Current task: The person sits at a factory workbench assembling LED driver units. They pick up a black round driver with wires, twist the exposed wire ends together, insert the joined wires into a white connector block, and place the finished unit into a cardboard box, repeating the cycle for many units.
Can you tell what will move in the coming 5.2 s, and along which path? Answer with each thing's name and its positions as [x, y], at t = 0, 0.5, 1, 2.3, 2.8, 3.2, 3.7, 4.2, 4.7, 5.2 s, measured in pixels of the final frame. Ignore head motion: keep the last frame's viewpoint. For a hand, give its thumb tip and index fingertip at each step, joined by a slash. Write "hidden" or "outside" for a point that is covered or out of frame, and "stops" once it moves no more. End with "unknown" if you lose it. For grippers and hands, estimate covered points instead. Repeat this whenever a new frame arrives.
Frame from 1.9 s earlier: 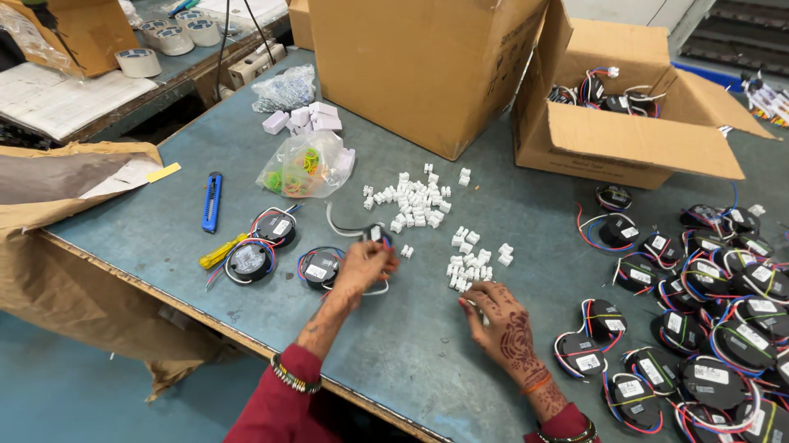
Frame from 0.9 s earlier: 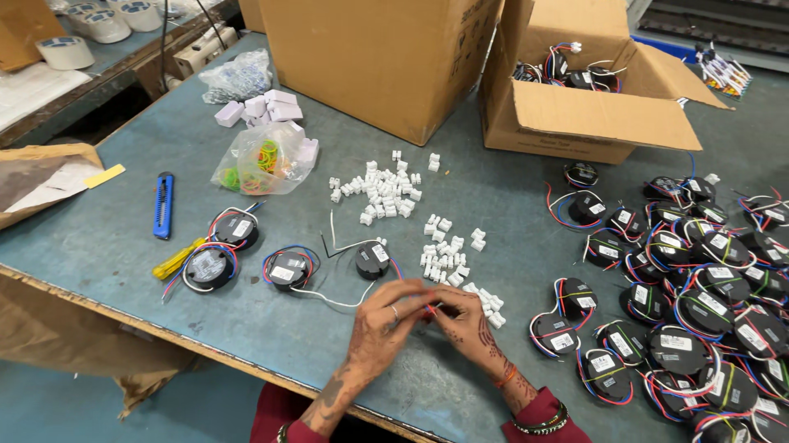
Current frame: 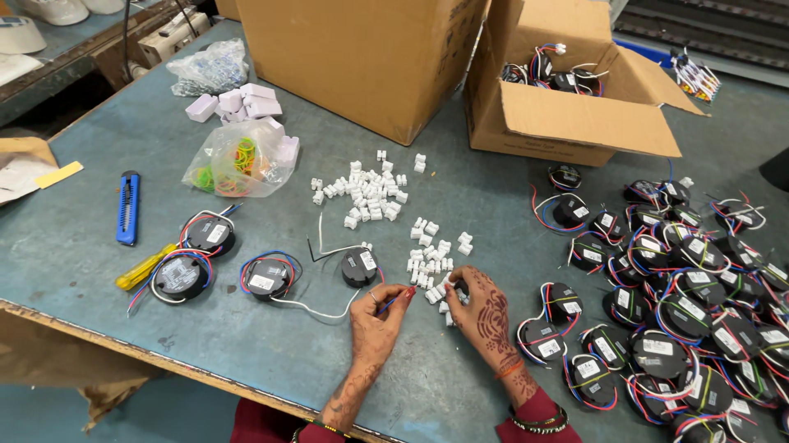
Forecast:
white connector block: [449, 284] [437, 295] [437, 296] [434, 295] [436, 295] stops
left hand: [408, 295]/[410, 294] [420, 304]/[428, 289] [419, 306]/[431, 284] [415, 299]/[415, 294] [415, 302]/[416, 301] [420, 298]/[421, 300] [393, 308]/[398, 269] [410, 309]/[413, 279] [410, 294]/[411, 291] [413, 296]/[413, 292]
right hand: [447, 286]/[453, 276] [440, 293]/[434, 292] [447, 292]/[442, 294] [442, 298]/[435, 282] [437, 302]/[432, 284] [436, 300]/[436, 282] [437, 301]/[433, 289] [442, 290]/[434, 287] [442, 292]/[433, 274] [443, 295]/[435, 284]

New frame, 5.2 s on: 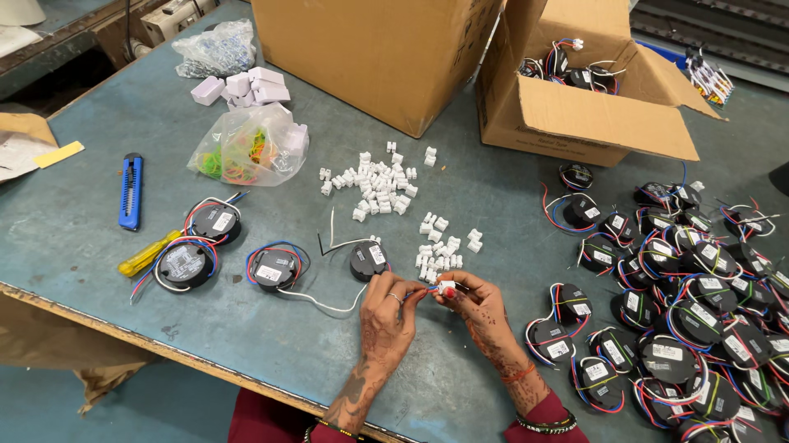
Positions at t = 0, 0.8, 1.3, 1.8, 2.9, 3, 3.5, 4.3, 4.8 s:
black round LED driver with wires: [367, 261] [366, 260] [352, 358] [588, 112] hidden hidden hidden hidden hidden
black round LED driver with wires: [275, 269] [275, 269] [275, 269] [275, 269] [280, 270] [285, 267] [280, 280] [325, 298] [332, 300]
white connector block: [445, 288] [452, 276] [345, 307] [643, 8] hidden hidden hidden hidden hidden
left hand: [420, 292]/[420, 287] [419, 299]/[421, 289] [346, 297]/[367, 274] [640, 21]/outside [303, 288]/[297, 270] [313, 295]/[306, 276] [246, 281]/[254, 277] [386, 274]/[387, 269] [378, 278]/[390, 255]
right hand: [448, 292]/[440, 280] [458, 278]/[447, 265] [434, 288]/[459, 257] [413, 305]/[441, 260] [438, 288]/[461, 258] [437, 288]/[458, 259] [432, 289]/[450, 261] [410, 310]/[406, 285] [429, 296]/[419, 296]

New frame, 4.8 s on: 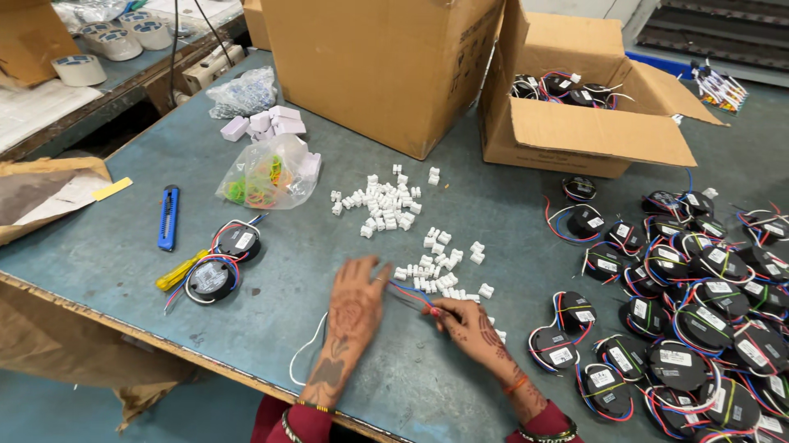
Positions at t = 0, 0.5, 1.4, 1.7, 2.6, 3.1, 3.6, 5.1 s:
left hand: [386, 292]/[396, 270] [422, 320]/[423, 312] [429, 316]/[427, 313] [432, 320]/[429, 315] [424, 312]/[421, 310] [427, 314]/[422, 311] [428, 314]/[428, 310] [430, 305]/[431, 299]
right hand: [437, 310]/[428, 311] [454, 298]/[457, 295] [459, 306]/[457, 293] [460, 304]/[449, 296] [454, 313]/[444, 300] [453, 317]/[446, 303] [456, 313]/[448, 299] [461, 305]/[448, 297]

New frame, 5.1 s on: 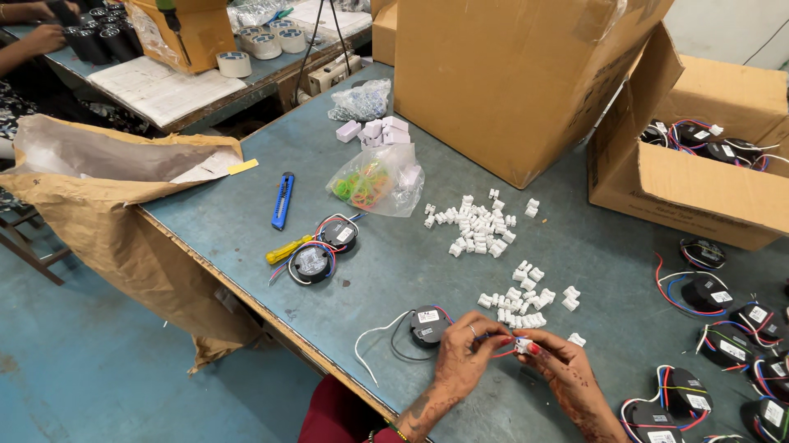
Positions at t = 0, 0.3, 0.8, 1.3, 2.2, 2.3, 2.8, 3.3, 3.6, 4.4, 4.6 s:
black round LED driver with wires: [428, 326] [427, 327] [428, 327] [427, 326] [427, 326] [425, 325] [411, 372] [779, 135] hidden hidden hidden
black round LED driver with wires: [339, 235] [339, 235] [339, 235] [339, 235] [339, 235] [339, 235] [339, 235] [339, 235] [339, 235] [344, 233] [387, 261]
white connector block: [523, 345] [523, 346] [529, 344] [528, 347] [528, 335] [521, 336] [463, 255] outside hidden hidden hidden
left hand: [505, 340]/[508, 335] [503, 343]/[509, 335] [502, 343]/[507, 334] [504, 348]/[506, 341] [509, 355]/[514, 337] [499, 355]/[502, 341] [458, 300]/[449, 287] outside [593, 187]/[593, 154] [371, 237]/[338, 207] [392, 281]/[399, 252]
right hand: [533, 348]/[519, 336] [532, 351]/[520, 335] [536, 349]/[526, 335] [532, 351]/[524, 338] [536, 343]/[529, 326] [533, 339]/[526, 325] [532, 335]/[549, 322] [530, 339]/[544, 327] [534, 336]/[551, 322] stops

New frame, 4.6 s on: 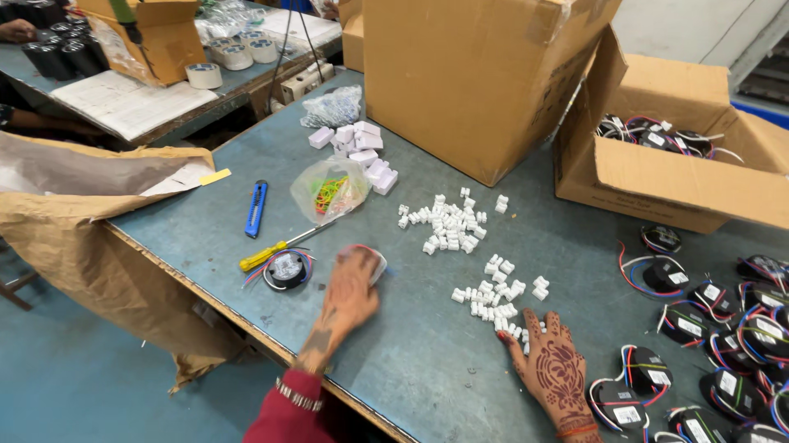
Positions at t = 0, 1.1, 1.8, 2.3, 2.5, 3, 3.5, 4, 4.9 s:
black round LED driver with wires: [362, 263] [400, 340] [381, 329] [378, 330] [377, 332] [384, 329] stops
white connector block: hidden hidden hidden hidden [526, 342] [533, 329] [511, 327] [513, 322] [510, 332]
left hand: [369, 283]/[375, 254] [425, 325]/[419, 320] [403, 320]/[409, 302] [483, 339]/[482, 336] [478, 339]/[477, 335] [482, 340]/[481, 338] [487, 338]/[486, 336] stops
right hand: [503, 336]/[527, 311] [461, 357]/[458, 333] [484, 350]/[466, 336] [526, 328]/[522, 322] [525, 341]/[525, 330] [523, 333]/[528, 321] [515, 339]/[509, 319] [517, 333]/[511, 313] [516, 337]/[507, 322]

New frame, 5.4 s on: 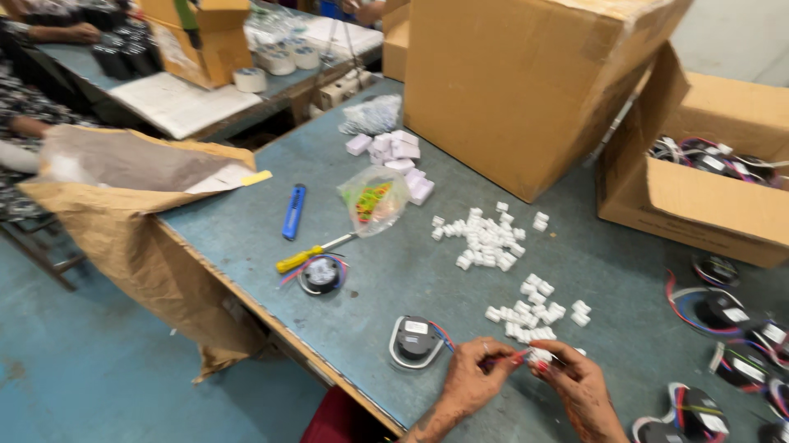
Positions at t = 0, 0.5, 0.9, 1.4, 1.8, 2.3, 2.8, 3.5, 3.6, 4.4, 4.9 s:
white connector block: [539, 358] [539, 364] [536, 367] [530, 368] [531, 361] [531, 361] [534, 358] [534, 361] [534, 361] [531, 363] [506, 348]
left hand: [515, 359]/[515, 357] [512, 363]/[513, 362] [515, 366]/[516, 364] [510, 365]/[510, 365] [510, 361]/[510, 360] [510, 361]/[506, 361] [514, 359]/[512, 360] [511, 356]/[512, 348] [510, 356]/[510, 348] [513, 361]/[512, 355] [464, 361]/[471, 352]
right hand: [542, 367]/[534, 346] [540, 373]/[531, 352] [535, 374]/[533, 353] [529, 377]/[528, 357] [530, 371]/[530, 350] [529, 371]/[529, 352] [532, 367]/[532, 349] [540, 364]/[531, 351] [540, 365]/[531, 351] [530, 367]/[522, 358] [538, 354]/[546, 342]

